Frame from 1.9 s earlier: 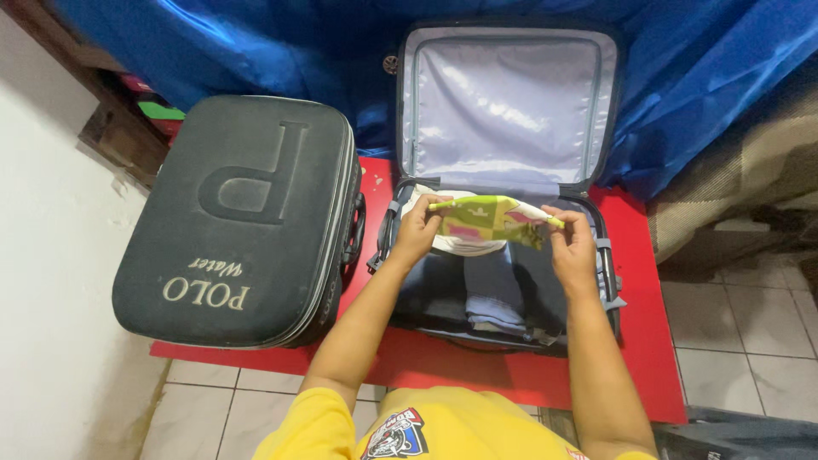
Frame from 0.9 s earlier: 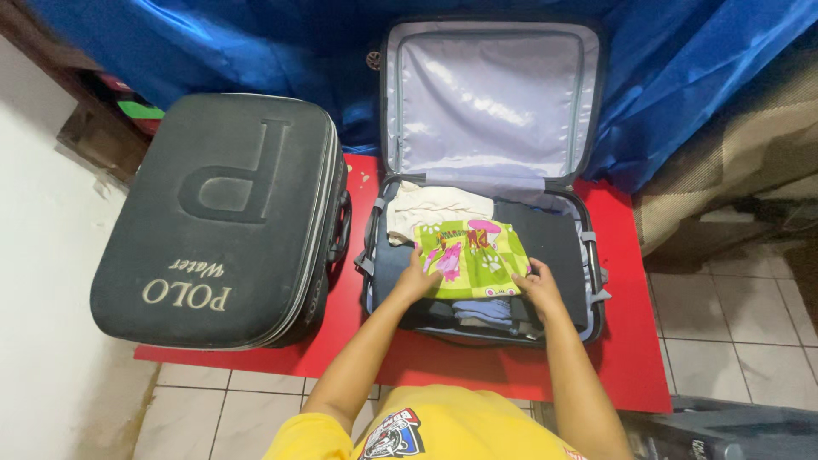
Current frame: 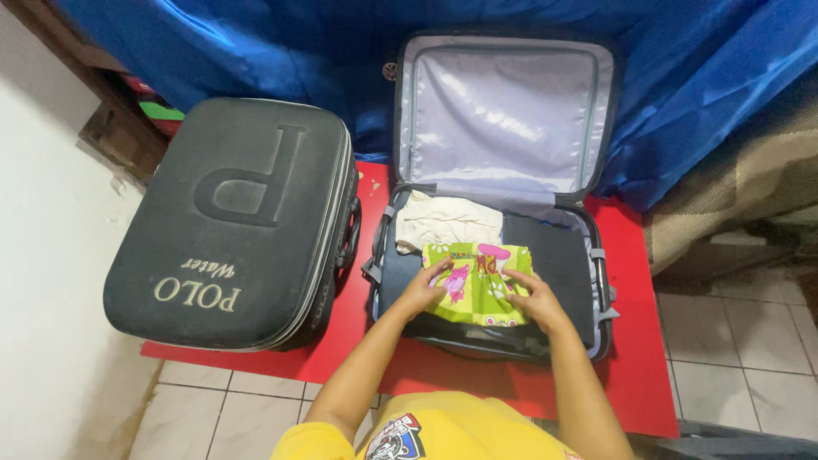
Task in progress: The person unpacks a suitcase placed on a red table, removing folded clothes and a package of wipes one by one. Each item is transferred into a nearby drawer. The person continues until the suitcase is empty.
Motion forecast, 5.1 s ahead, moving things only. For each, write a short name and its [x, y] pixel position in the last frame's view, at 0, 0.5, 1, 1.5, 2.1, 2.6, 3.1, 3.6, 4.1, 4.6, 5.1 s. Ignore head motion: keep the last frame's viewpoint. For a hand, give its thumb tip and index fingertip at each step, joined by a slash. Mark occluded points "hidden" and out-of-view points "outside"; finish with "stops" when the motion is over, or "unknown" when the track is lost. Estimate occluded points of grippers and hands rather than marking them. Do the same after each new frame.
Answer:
green and pink patterned garment: [477, 282] [474, 297] [469, 312] [499, 339] outside outside outside outside outside outside outside
left hand: [443, 291]/[450, 259] [437, 298]/[431, 263] [427, 312]/[423, 274] [447, 333]/[454, 280] [640, 447]/[699, 396] outside outside outside outside outside outside/[707, 420]
right hand: [508, 301]/[503, 271] [504, 310]/[502, 271] [498, 331]/[506, 289] [524, 375]/[554, 326] outside outside outside outside outside outside outside/[714, 458]

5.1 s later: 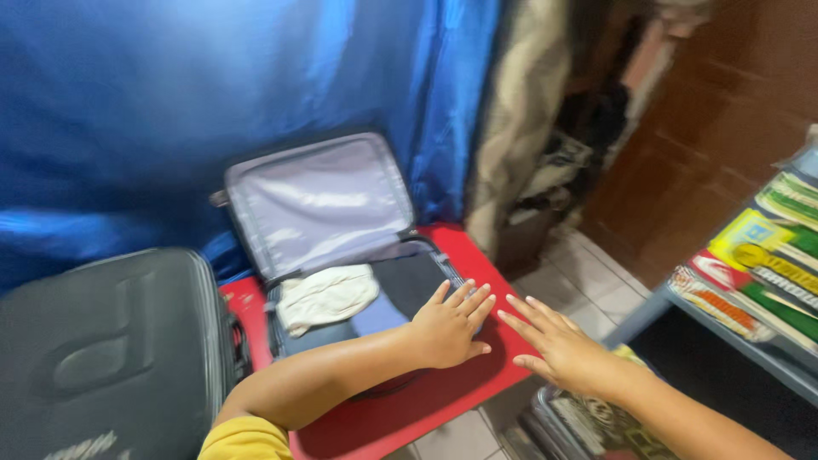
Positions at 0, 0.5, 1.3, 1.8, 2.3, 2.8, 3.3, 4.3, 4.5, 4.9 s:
white Supreme T-shirt: [327, 295] [327, 295] [327, 295] [319, 309] [339, 331] [332, 262] [335, 241] [352, 317] [356, 325] [355, 325]
left hand: [487, 350]/[489, 296] [352, 350]/[336, 311] [338, 335]/[323, 314] [324, 339]/[315, 335] [340, 351]/[339, 357] [259, 277]/[255, 273] [265, 244]/[260, 237] [312, 409]/[317, 401] [301, 366]/[299, 359] [298, 333]/[290, 333]
right hand: [517, 365]/[499, 313] [378, 351]/[354, 324] [357, 303]/[341, 285] [348, 305]/[337, 297] [340, 329]/[341, 317] [392, 231]/[392, 229] [383, 214]/[381, 208] [441, 332]/[423, 332] [430, 317]/[417, 310] [399, 295]/[403, 295]

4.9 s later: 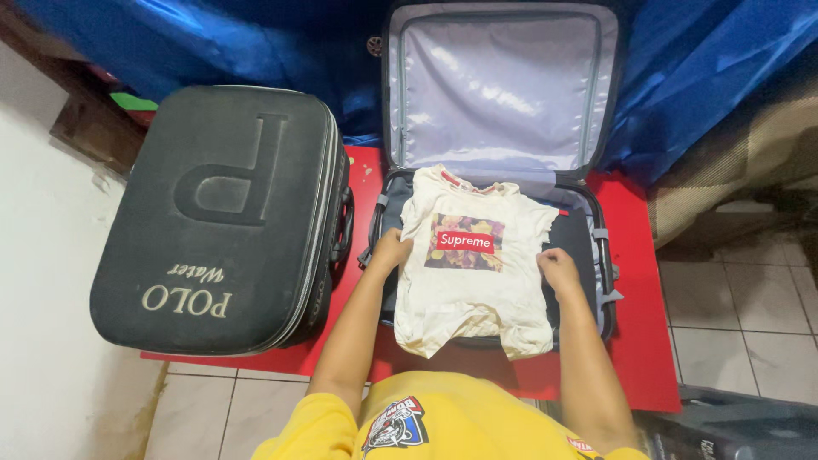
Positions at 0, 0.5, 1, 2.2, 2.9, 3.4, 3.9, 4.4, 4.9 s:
white Supreme T-shirt: [472, 259] [503, 195] [499, 220] [480, 258] [481, 256] [479, 257] [487, 257] [445, 250] [445, 246]
left hand: [413, 238]/[405, 233] [403, 148]/[402, 132] [403, 162]/[408, 149] [401, 282]/[403, 267] [498, 324]/[508, 286] [493, 327]/[503, 287] [484, 302]/[488, 271] [400, 254]/[408, 252] [418, 274]/[420, 261]
right hand: [534, 251]/[537, 253] [630, 180]/[627, 171] [604, 193]/[605, 182] [556, 306]/[561, 288] [563, 276]/[553, 272] [569, 267]/[546, 264] [564, 260]/[554, 242] [441, 259]/[440, 235] [484, 296]/[479, 281]

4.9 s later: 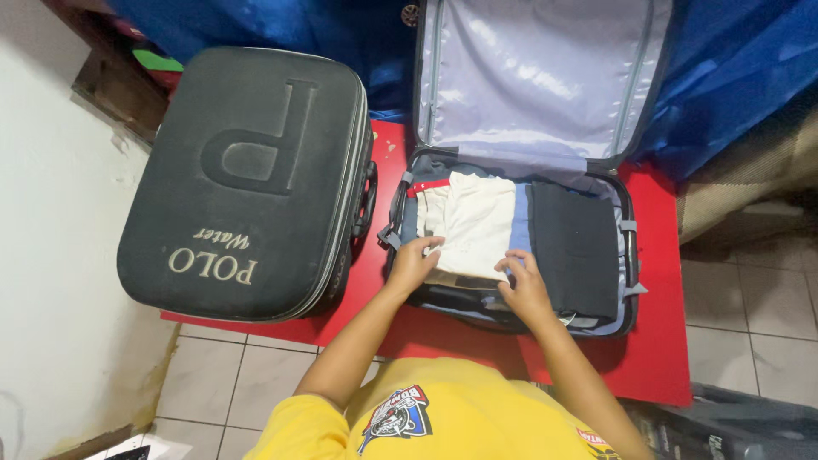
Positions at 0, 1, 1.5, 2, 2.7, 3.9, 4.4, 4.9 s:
white Supreme T-shirt: [467, 229] [467, 225] [489, 242] [541, 178] [480, 236] [493, 219] [486, 240] [482, 241]
left hand: [435, 255]/[438, 242] [457, 274]/[465, 256] [475, 210]/[476, 197] [467, 196]/[475, 186] [446, 278]/[409, 231] [436, 238]/[438, 196] [442, 248]/[442, 226] [444, 249]/[448, 231]
right hand: [504, 282]/[500, 267] [507, 265]/[506, 251] [571, 216]/[570, 212] [568, 238]/[575, 232] [502, 253]/[503, 241] [546, 251]/[555, 213] [529, 249]/[538, 224] [528, 254]/[526, 237]

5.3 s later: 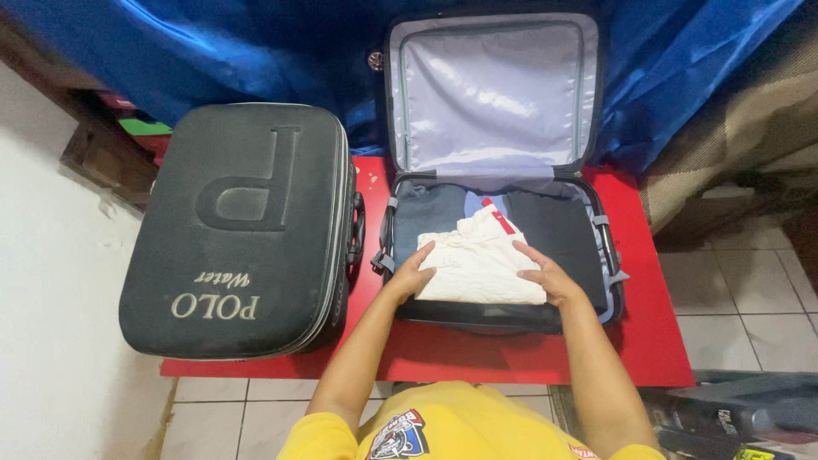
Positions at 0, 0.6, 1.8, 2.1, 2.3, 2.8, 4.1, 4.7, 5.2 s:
white Supreme T-shirt: [479, 263] [496, 282] outside outside outside outside outside outside hidden
left hand: [435, 272]/[434, 244] [436, 283]/[440, 239] outside outside outside outside outside [747, 438]/[773, 369] [516, 338]/[517, 279]
right hand: [519, 277]/[514, 245] [547, 315]/[561, 266] outside outside outside outside outside outside/[809, 398] [550, 349]/[540, 294]

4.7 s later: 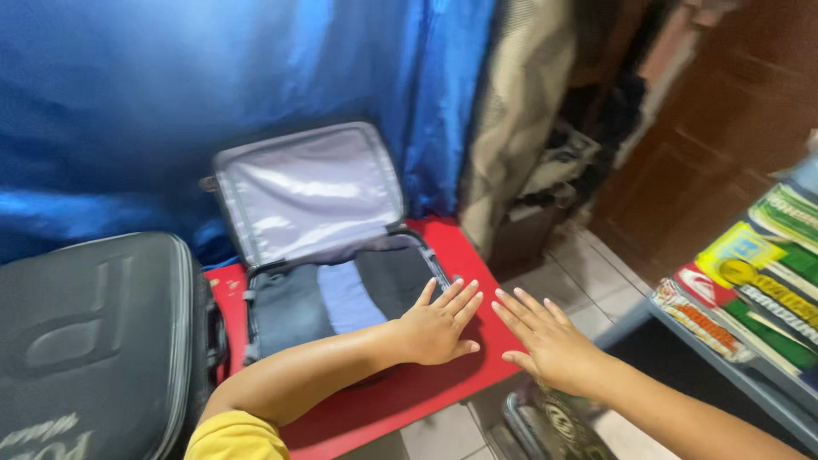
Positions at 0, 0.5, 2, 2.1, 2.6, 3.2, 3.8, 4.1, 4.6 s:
folded black garment: [396, 277] [396, 277] [396, 277] [399, 286] [366, 301] [364, 312] [336, 322] stops
left hand: [475, 349]/[477, 294] [315, 351]/[307, 303] [337, 325]/[331, 303] [336, 326]/[330, 304] [293, 315]/[309, 310] [313, 333]/[298, 314] [284, 322]/[263, 309] [276, 317]/[254, 308] [297, 329]/[297, 322]
right hand: [508, 360]/[495, 303] [339, 347]/[318, 306] [385, 306]/[367, 287] [387, 301]/[371, 280] [361, 280]/[355, 265] [385, 281]/[404, 260] [381, 300]/[381, 288] [361, 283]/[368, 269] [358, 284]/[369, 261]

